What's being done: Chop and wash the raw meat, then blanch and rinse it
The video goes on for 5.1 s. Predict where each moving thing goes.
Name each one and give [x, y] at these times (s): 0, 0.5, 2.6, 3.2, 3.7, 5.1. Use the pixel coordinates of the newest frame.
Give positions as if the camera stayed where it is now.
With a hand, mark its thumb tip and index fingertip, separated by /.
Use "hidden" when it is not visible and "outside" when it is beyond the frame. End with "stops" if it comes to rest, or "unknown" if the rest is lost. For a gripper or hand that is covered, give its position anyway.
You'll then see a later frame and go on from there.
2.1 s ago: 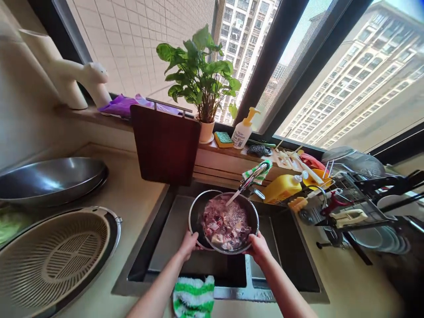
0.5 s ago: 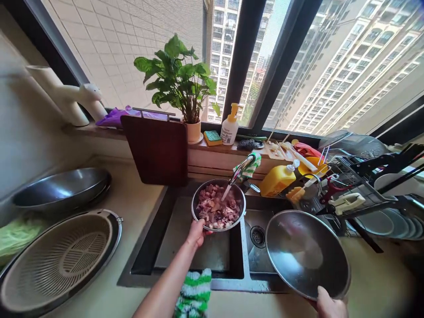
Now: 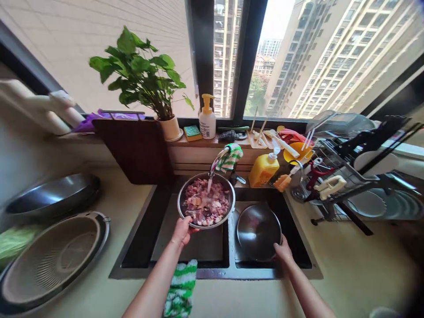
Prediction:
steel colander of chopped raw meat: [206, 201] [216, 212] [211, 205] [214, 201] [205, 200] [201, 201]
steel mixing bowl: [258, 232] [256, 215] [243, 206] stops
left hand: [192, 219]/[192, 216] [191, 211]/[196, 205] [188, 213]/[191, 207] [192, 210]/[195, 201] [190, 216]/[188, 204] [184, 218]/[184, 210]
right hand: [274, 239]/[279, 233] [251, 210]/[251, 209] [195, 194]/[200, 198] [198, 197]/[195, 190] [212, 189]/[206, 199] [208, 187]/[212, 192]

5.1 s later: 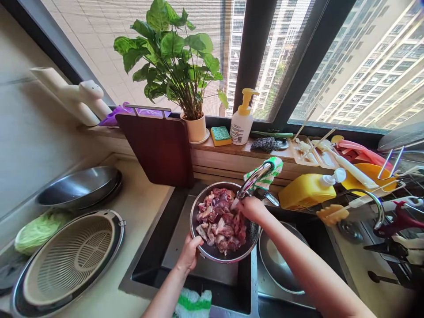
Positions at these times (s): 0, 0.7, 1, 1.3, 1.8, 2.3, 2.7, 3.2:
steel colander of chopped raw meat: [225, 222] [235, 236] [247, 239] [252, 236] [239, 234] [241, 233] [220, 215] [226, 217]
left hand: [203, 241]/[204, 229] [207, 223]/[216, 214] [232, 205]/[235, 203] [226, 234]/[227, 214] [218, 217]/[225, 205] [217, 217]/[224, 212] [203, 232]/[200, 220] [208, 238]/[202, 226]
right hand: [234, 205]/[238, 211] [257, 216]/[254, 210] [270, 248]/[269, 250] [273, 252]/[274, 254] [224, 199]/[227, 208] [232, 252]/[226, 222] [223, 203]/[223, 203] [264, 201]/[264, 191]

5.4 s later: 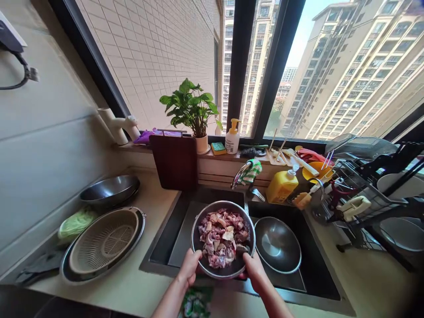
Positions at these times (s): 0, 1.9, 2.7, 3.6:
steel colander of chopped raw meat: [223, 238] [189, 210] [183, 198] [187, 232]
steel mixing bowl: [277, 244] hidden [222, 220] [192, 236]
left hand: [205, 247]/[202, 244] [171, 232]/[175, 224] [158, 222]/[169, 213] [157, 241]/[160, 234]

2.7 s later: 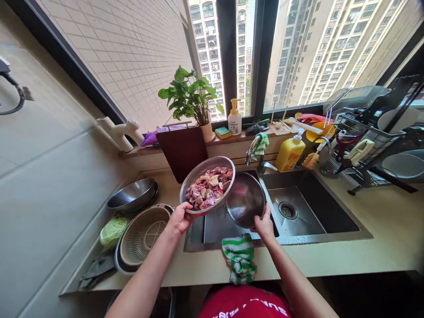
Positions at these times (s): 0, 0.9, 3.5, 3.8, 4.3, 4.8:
steel colander of chopped raw meat: [208, 185] [219, 213] [176, 212] [177, 212] [174, 211] [168, 204]
steel mixing bowl: [244, 200] [222, 218] [180, 215] [180, 215] [176, 215] [169, 210]
left hand: [194, 209]/[199, 201] [195, 227]/[195, 221] [160, 235]/[154, 229] [160, 234]/[154, 229] [159, 229]/[155, 226] [174, 228]/[167, 226]
right hand: [255, 217]/[266, 204] [234, 227]/[235, 220] [176, 204]/[179, 202] [182, 202]/[181, 204] [189, 192]/[188, 194] [238, 216]/[237, 216]

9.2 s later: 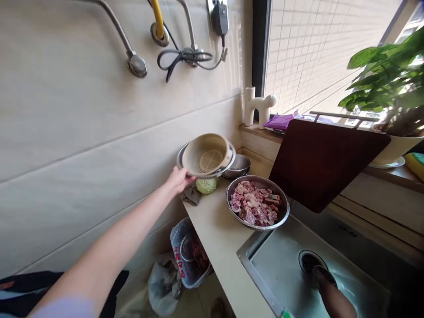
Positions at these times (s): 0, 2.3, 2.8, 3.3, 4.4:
beige plastic colander: [207, 155] [226, 155] stops
wide steel basin: [205, 162] [234, 160] stops
metal sink drain strainer: hidden [187, 269] [188, 270] hidden [184, 258]
left hand: [194, 168]/[189, 164] [181, 262]/[183, 266] [182, 257]/[184, 264] [182, 255]/[185, 265] [179, 261]/[184, 264]

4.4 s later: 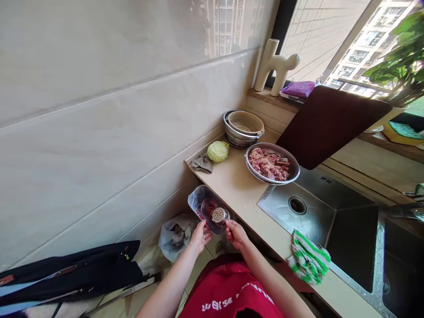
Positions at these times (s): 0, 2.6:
metal sink drain strainer: [219, 216] [328, 207]
green and white striped cloth: [309, 257] [320, 250]
left hand: [205, 221]/[208, 222] [276, 228]/[260, 216]
right hand: [223, 222]/[228, 226] [293, 265]/[296, 240]

